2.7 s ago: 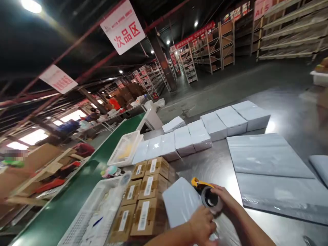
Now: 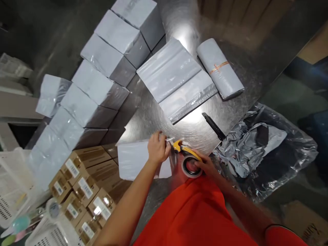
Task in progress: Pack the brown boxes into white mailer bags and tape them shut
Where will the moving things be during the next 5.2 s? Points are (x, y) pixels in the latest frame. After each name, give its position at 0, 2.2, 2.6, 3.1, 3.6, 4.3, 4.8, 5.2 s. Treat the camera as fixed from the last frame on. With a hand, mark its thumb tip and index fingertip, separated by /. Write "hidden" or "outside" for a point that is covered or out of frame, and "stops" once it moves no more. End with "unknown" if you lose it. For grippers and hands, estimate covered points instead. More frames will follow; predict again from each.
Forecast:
white wrapped parcel: (142, 160) (130, 167) (133, 171) (135, 168) (131, 180) (126, 206) (138, 191) (138, 206)
yellow tape dispenser with tape roll: (188, 160) hidden (172, 153) (158, 148) (186, 189) (164, 176) (173, 182) (178, 184)
left hand: (166, 142)/(165, 138) (90, 161)/(105, 154) (135, 209)/(126, 155) (143, 187)/(122, 154) (143, 180)/(123, 159) (146, 212)/(146, 191) (121, 177)/(110, 168) (150, 231)/(155, 195)

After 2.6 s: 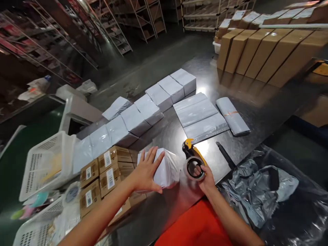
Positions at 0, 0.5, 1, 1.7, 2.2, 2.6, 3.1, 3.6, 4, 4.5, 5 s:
white wrapped parcel: (161, 169) (161, 168) (157, 175) (149, 196) (158, 189) (159, 198) (161, 193) (155, 191) (155, 192) (165, 194) (165, 191)
yellow tape dispenser with tape roll: (194, 161) (180, 158) (198, 199) (182, 180) (188, 189) (192, 191) (197, 209) (194, 196) (191, 187) (189, 180) (208, 211)
left hand: (161, 195)/(164, 153) (166, 183)/(161, 152) (170, 175)/(160, 156) (169, 200)/(168, 187) (159, 165)/(150, 160) (170, 217)/(176, 190) (173, 190)/(169, 175) (177, 236)/(183, 236) (182, 210)/(188, 202) (175, 200)/(175, 185) (180, 180)/(174, 173)
right hand: (198, 165)/(198, 165) (185, 158)/(181, 152) (201, 196)/(195, 183) (189, 182)/(183, 174) (194, 192)/(189, 181) (197, 189)/(190, 180) (206, 217)/(201, 197) unknown

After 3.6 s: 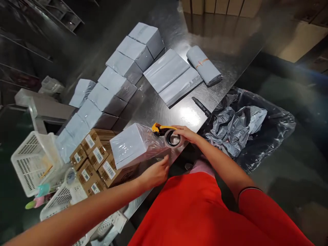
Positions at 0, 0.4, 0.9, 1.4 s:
white wrapped parcel: (134, 146) (134, 146) (140, 143) (140, 141)
yellow tape dispenser with tape roll: (172, 142) (170, 136) (166, 131) (186, 149)
left hand: (161, 172)/(168, 171) (165, 155)/(172, 150) (149, 144)/(150, 135) (152, 128)/(147, 126)

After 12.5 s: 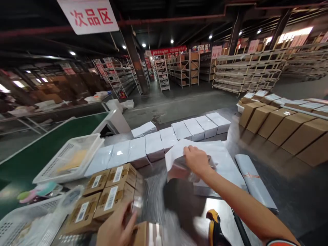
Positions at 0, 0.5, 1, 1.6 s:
pair of brown cardboard boxes: (145, 235) outside stops
white mailer bag: (189, 167) (148, 202) (90, 76) (111, 220)
left hand: (140, 203)/(138, 190) (118, 193)/(127, 189) (84, 178)/(87, 175) outside
right hand: (189, 154)/(187, 153) (162, 186)/(160, 184) (124, 169)/(130, 167) (145, 231)/(141, 234)

